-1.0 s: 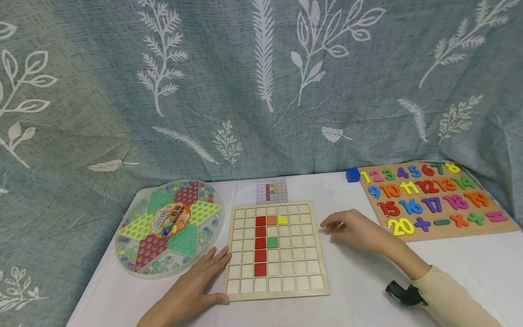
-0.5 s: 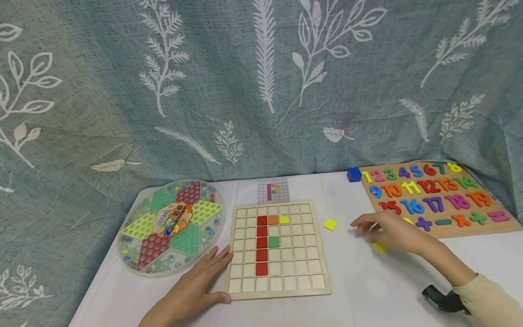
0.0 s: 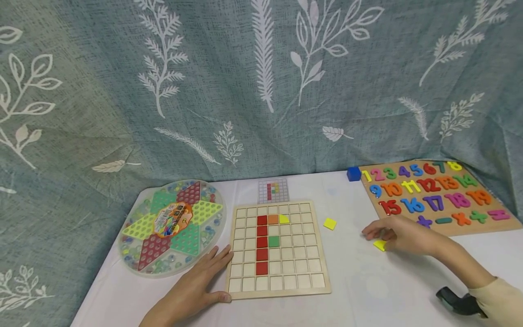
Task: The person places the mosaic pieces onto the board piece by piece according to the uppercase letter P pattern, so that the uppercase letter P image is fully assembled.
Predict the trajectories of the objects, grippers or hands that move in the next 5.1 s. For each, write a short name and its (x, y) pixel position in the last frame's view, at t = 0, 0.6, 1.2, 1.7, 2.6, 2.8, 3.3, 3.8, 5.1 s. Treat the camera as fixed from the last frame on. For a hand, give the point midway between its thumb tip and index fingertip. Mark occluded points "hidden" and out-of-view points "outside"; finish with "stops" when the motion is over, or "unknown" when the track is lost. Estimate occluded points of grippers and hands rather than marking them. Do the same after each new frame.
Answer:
yellow quarter-circle mosaic tile: (380, 245) (379, 244) (370, 246) (347, 237) (307, 235) (299, 237) (286, 240) stops
right hand: (357, 240) (355, 242) (346, 237) (327, 230) (292, 228) (284, 230) (272, 233) stops

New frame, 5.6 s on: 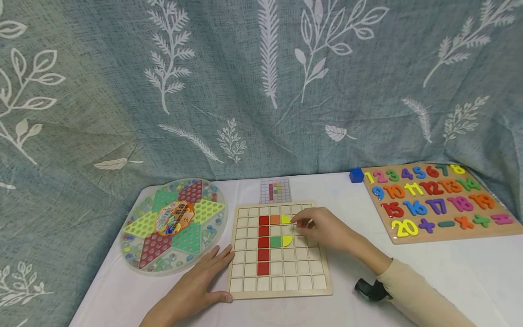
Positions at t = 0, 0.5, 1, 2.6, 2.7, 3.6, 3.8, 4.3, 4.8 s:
yellow square mosaic tile: (332, 224) (332, 224) (332, 225) (321, 222) (320, 222) (297, 224) (293, 226) (288, 227) (287, 229)
right hand: (283, 225) (312, 216) (317, 221) (307, 214) (306, 214) (282, 217) (279, 218) (272, 220) (272, 222)

